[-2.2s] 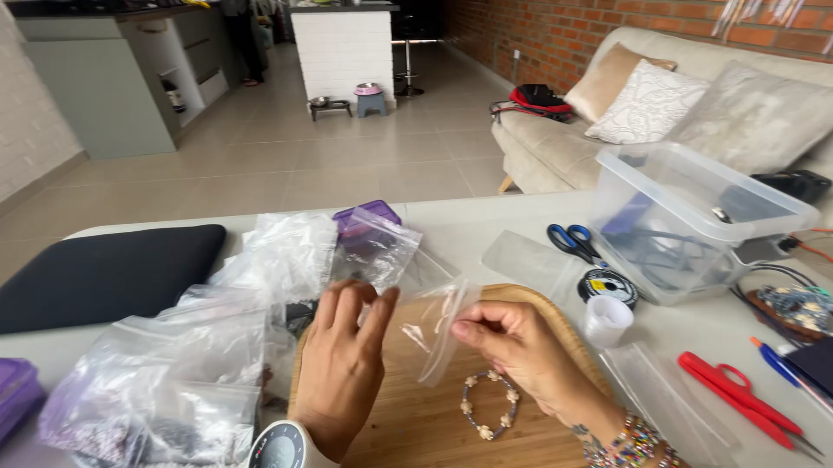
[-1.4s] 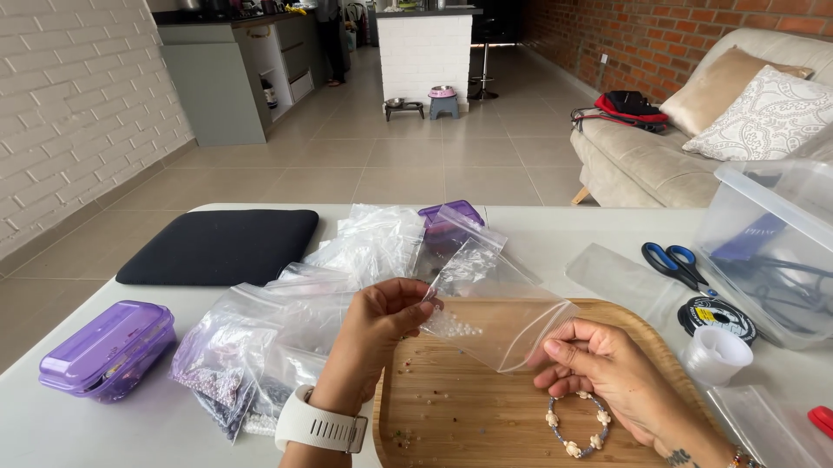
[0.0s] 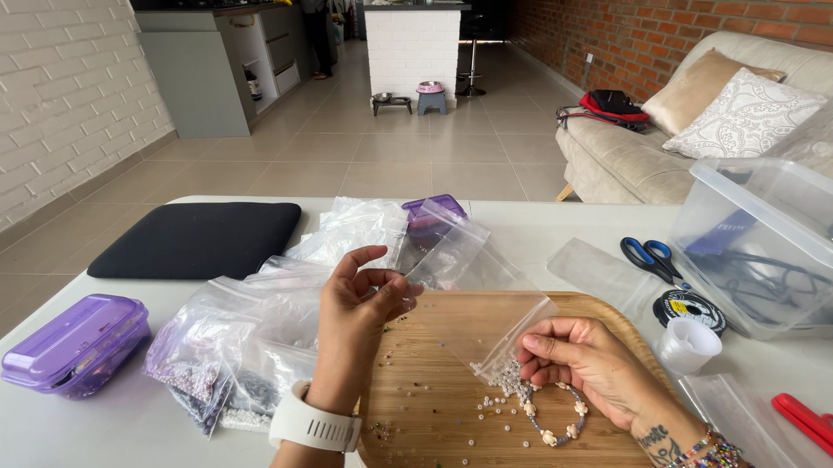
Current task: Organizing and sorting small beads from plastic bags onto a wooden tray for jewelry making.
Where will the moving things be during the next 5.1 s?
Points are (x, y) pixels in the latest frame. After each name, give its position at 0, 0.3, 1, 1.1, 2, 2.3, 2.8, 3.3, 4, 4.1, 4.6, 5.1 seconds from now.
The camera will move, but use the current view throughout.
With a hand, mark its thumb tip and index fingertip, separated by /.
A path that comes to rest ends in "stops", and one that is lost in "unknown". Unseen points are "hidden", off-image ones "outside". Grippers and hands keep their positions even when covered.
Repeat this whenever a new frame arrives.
clear zip bag of small translucent beads: (482, 325) (489, 311) (494, 284) (495, 283) (484, 292) (487, 285) (464, 261) (435, 240) (427, 239) (435, 239) (494, 246) (489, 247)
beaded bracelet with cream charms: (554, 413) (554, 413) (554, 413) (554, 413) (554, 413) (554, 413) (554, 413) (560, 416) (588, 331) stops
left hand: (401, 279)/(386, 254) (416, 288)/(412, 268) (462, 326)/(422, 259) (466, 338)/(454, 280) (453, 307)/(450, 323) (448, 307)/(464, 320) (455, 307)/(450, 324) (439, 286)/(437, 302) (412, 287)/(399, 265) (411, 292)/(404, 260) (487, 324)/(465, 279) (473, 315)/(461, 277)
right hand: (526, 343)/(520, 351) (533, 335)/(525, 340) (534, 333)/(523, 335) (535, 332)/(522, 332) (532, 333)/(524, 333) (530, 335)/(521, 335) (557, 357)/(554, 347) (586, 394)/(586, 400) (619, 334)/(618, 346) (616, 322)/(619, 317) (558, 291)/(552, 222) (548, 307)/(537, 244)

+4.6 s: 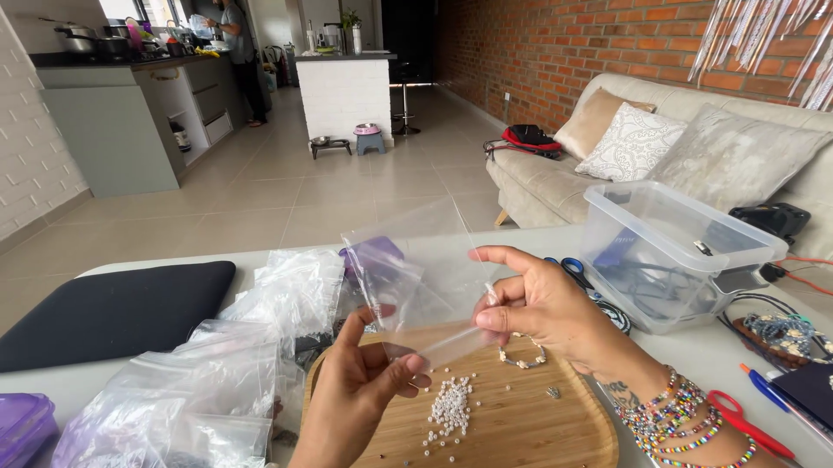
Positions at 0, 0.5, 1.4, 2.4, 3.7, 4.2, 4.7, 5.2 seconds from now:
clear zip bag of small translucent beads: (419, 286) (415, 287) (474, 312) (467, 324) (470, 327) (465, 329) (487, 340) (490, 331)
left hand: (419, 360)/(398, 319) (407, 354)/(394, 318) (428, 374)/(440, 383) (437, 388)/(423, 392) (439, 368)/(440, 389) (440, 391)/(437, 359) (471, 407)/(463, 356) (451, 381)/(434, 338)
right hand: (477, 321)/(468, 257) (471, 337)/(458, 278) (517, 355)/(502, 346) (508, 370)/(495, 369) (485, 386)/(479, 379) (497, 379)/(496, 345) (484, 404)/(483, 336) (529, 375)/(514, 319)

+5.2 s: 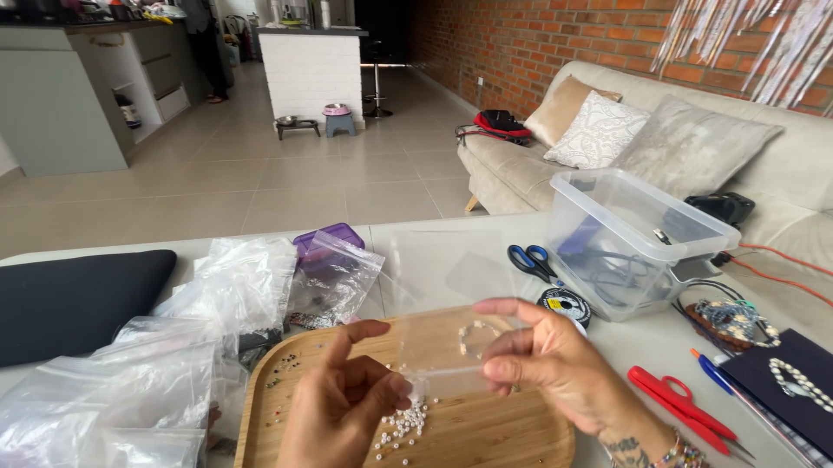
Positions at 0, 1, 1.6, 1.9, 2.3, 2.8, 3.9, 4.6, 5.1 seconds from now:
clear zip bag of small translucent beads: (449, 325) (645, 206) hidden hidden hidden hidden hidden hidden hidden
empty clear zip bag: (601, 409) (601, 409) (620, 425) (643, 415) (553, 346) (623, 459) (591, 421) (585, 444) (585, 444)
clear zip bag of white pearls: hidden hidden hidden hidden (601, 404) (601, 404) (601, 404) (601, 404) (648, 426)
pile of small translucent white beads: (407, 420) (407, 420) (407, 420) (407, 420) (407, 420) (406, 393) (347, 361) hidden hidden
left hand: (406, 379)/(390, 333) (305, 330)/(296, 299) (297, 328)/(293, 304) (319, 335)/(316, 313) (478, 430)/(443, 331) outside/(423, 436) (427, 406)/(399, 341) (359, 413)/(344, 343) (388, 398)/(390, 326)
right hand: (487, 372)/(475, 311) (664, 202)/(676, 160) (620, 439)/(609, 375) (671, 396)/(659, 391) (545, 327)/(504, 287) outside/(611, 451) (648, 416)/(633, 392) (665, 421)/(642, 391) (639, 437)/(632, 422)

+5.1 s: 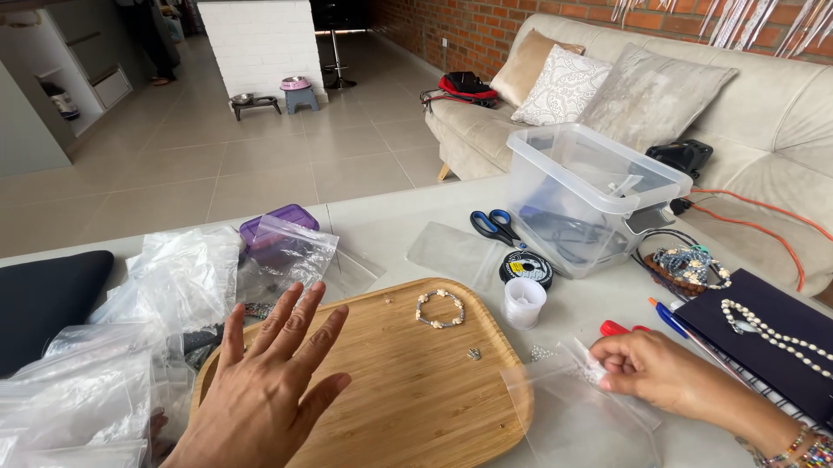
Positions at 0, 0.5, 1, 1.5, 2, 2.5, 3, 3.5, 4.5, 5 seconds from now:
clear zip bag of white pearls: (592, 383) (414, 336) (317, 350) (315, 336) (287, 405) (303, 447) (293, 460) (295, 426) (304, 432) (279, 416)
pile of white pearl beads: (592, 372) (404, 297) (310, 334) (319, 367) (349, 419) (350, 439) hidden hidden (304, 391) (307, 390)
left hand: (347, 382)/(341, 310) (368, 384)/(353, 307) (325, 341)/(335, 340) (292, 335)/(291, 335) (361, 340)/(334, 346) (371, 363)/(343, 378) (357, 367)/(354, 395) (329, 356)/(322, 380) (267, 331)/(312, 336) (295, 321)/(334, 337)
right hand: (601, 386)/(595, 373) (481, 273)/(471, 269) (424, 276)/(400, 229) (398, 277)/(419, 287) (331, 301)/(348, 318) (359, 324)/(368, 352) (370, 343)/(383, 371) (381, 359)/(404, 381) (377, 364)/(312, 336) (387, 358)/(367, 348)

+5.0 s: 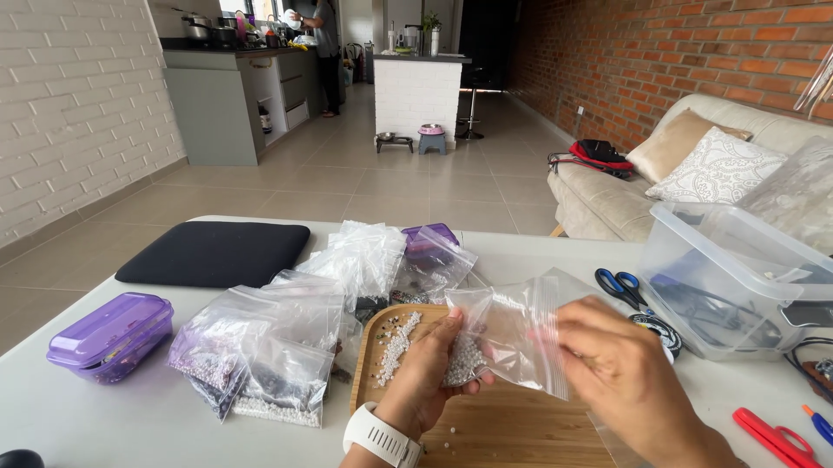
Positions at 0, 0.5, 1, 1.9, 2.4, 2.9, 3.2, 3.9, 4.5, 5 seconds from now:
clear zip bag of white pearls: (508, 335) (462, 348) (467, 352) (483, 341) (482, 339) (481, 344) (478, 344) (481, 330) (478, 329) (478, 323)
pile of white pearl beads: (462, 360) (445, 322) (470, 388) (488, 388) (486, 388) (483, 392) stops
left hand: (459, 308)/(482, 331) (422, 301)/(427, 335) (432, 305)/(417, 313) (454, 301)/(458, 302) (460, 332)/(441, 285) (455, 328)/(456, 301) (449, 319)/(449, 297) (447, 308)/(462, 307) (435, 307)/(457, 312) (430, 302)/(456, 306)
right hand: (541, 349)/(528, 336) (535, 342)/(517, 333) (525, 344)/(515, 331) (533, 339)/(528, 332) (534, 343)/(527, 334) (513, 365)/(496, 329) (508, 364)/(501, 336) (498, 366)/(499, 335) (524, 376)/(511, 333) (511, 365)/(510, 348)

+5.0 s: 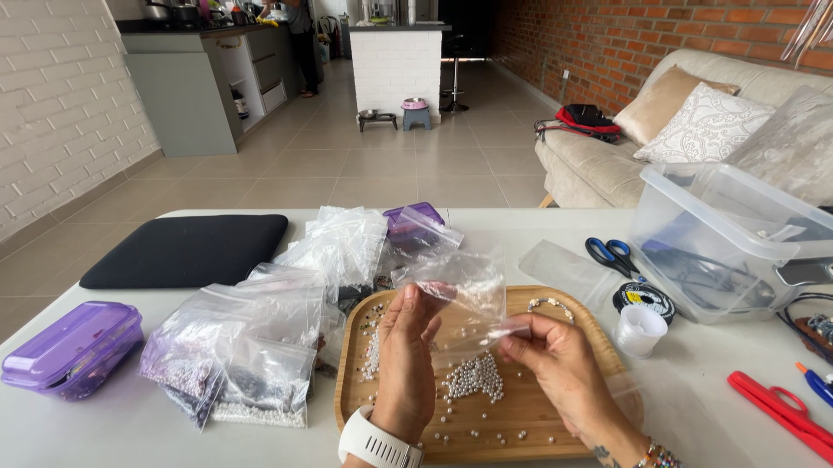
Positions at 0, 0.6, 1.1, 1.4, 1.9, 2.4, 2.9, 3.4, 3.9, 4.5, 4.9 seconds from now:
clear zip bag of white pearls: (462, 306) (460, 294) (478, 337) (478, 333) (669, 164) (731, 198) (741, 205) (758, 212) stops
white thread spool: (639, 330) (639, 330) (639, 330) (639, 330) (639, 330) (639, 330) (639, 330) (639, 330) (639, 330) (646, 330) (562, 356)
left hand: (409, 287)/(438, 289) (403, 286)/(432, 282) (454, 303)/(449, 328) (424, 283)/(435, 316) (373, 271)/(382, 266) (371, 281)/(369, 261) (361, 263)/(357, 251) (351, 258)/(339, 246) (346, 258)/(353, 273) (357, 262)/(366, 273) (588, 411)/(542, 294)
right hand: (501, 345)/(499, 326) (501, 340)/(495, 330) (536, 318)/(531, 325) (542, 315)/(530, 301) (754, 189)/(756, 181) (755, 223)/(749, 230) (737, 185)/(738, 164) (742, 425)/(736, 420) (687, 410)/(673, 352) (645, 342)/(630, 304) (592, 385)/(562, 319)

